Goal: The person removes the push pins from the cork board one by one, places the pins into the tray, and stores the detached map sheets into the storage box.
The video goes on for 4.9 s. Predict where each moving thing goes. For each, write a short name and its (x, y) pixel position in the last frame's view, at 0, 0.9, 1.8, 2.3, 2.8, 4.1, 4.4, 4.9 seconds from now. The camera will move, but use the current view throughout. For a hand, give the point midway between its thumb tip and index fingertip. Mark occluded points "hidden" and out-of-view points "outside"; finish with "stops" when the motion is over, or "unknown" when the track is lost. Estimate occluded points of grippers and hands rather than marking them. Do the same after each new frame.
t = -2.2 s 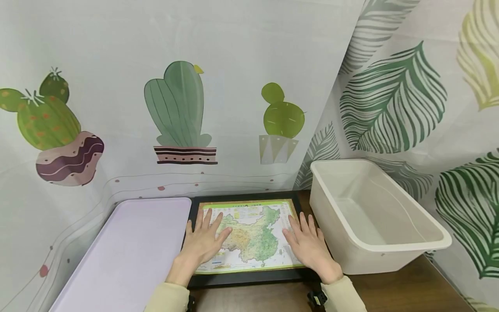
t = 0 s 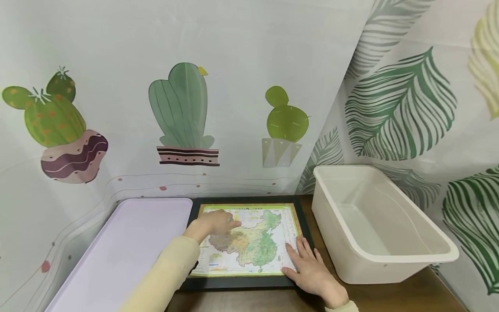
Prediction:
small metal push pin: (248, 208) hidden hidden hidden hidden (247, 203) (246, 195) (234, 195)
left hand: (237, 223) (242, 212) (247, 209) (245, 207) (245, 208) (247, 203) (246, 197) (232, 197)

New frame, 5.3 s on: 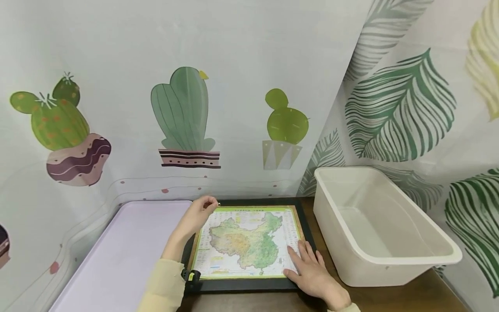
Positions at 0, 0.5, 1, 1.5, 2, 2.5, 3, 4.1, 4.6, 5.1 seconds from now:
small metal push pin: (219, 205) (199, 216) (175, 220) (163, 230) (156, 237) (154, 241) hidden hidden hidden (150, 244)
left hand: (218, 206) (197, 217) (173, 221) (161, 232) (153, 239) (151, 243) (149, 247) (155, 230) (186, 227) (198, 227)

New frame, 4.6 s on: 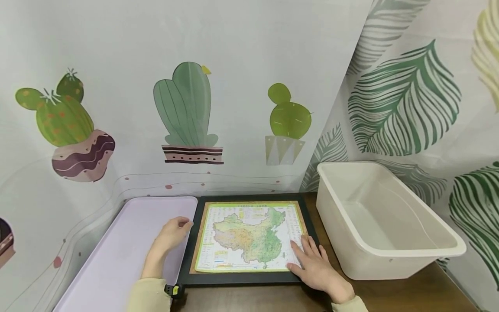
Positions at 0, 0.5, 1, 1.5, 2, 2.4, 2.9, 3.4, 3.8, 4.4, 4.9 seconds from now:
green-bordered map sheet: (250, 236) (250, 236) (250, 236) (250, 236) (250, 235) (249, 234) (250, 233) (251, 230) (256, 220) (254, 192) (260, 181)
left hand: (190, 223) (202, 222) (200, 224) (204, 227) (205, 227) (205, 225) (206, 222) (207, 216) (210, 204) (215, 179) (224, 164)

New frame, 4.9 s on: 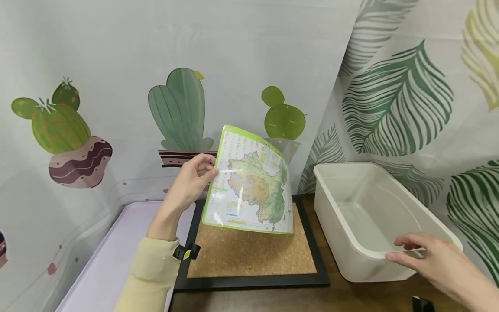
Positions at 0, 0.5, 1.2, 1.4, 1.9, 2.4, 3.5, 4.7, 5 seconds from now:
green-bordered map sheet: (253, 184) (256, 171) (279, 149) (286, 145) (302, 135) (313, 144) (325, 178) (330, 204) (333, 207)
left hand: (218, 168) (223, 155) (236, 133) (243, 129) (255, 117) (270, 126) (289, 162) (304, 185) (310, 189)

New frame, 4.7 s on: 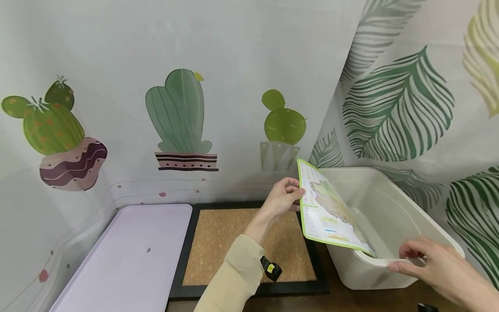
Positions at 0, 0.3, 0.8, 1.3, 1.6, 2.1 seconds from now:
green-bordered map sheet: (331, 208) (335, 211) (342, 216) stops
left hand: (305, 189) (311, 193) (318, 199) (317, 198) (315, 196) (300, 200)

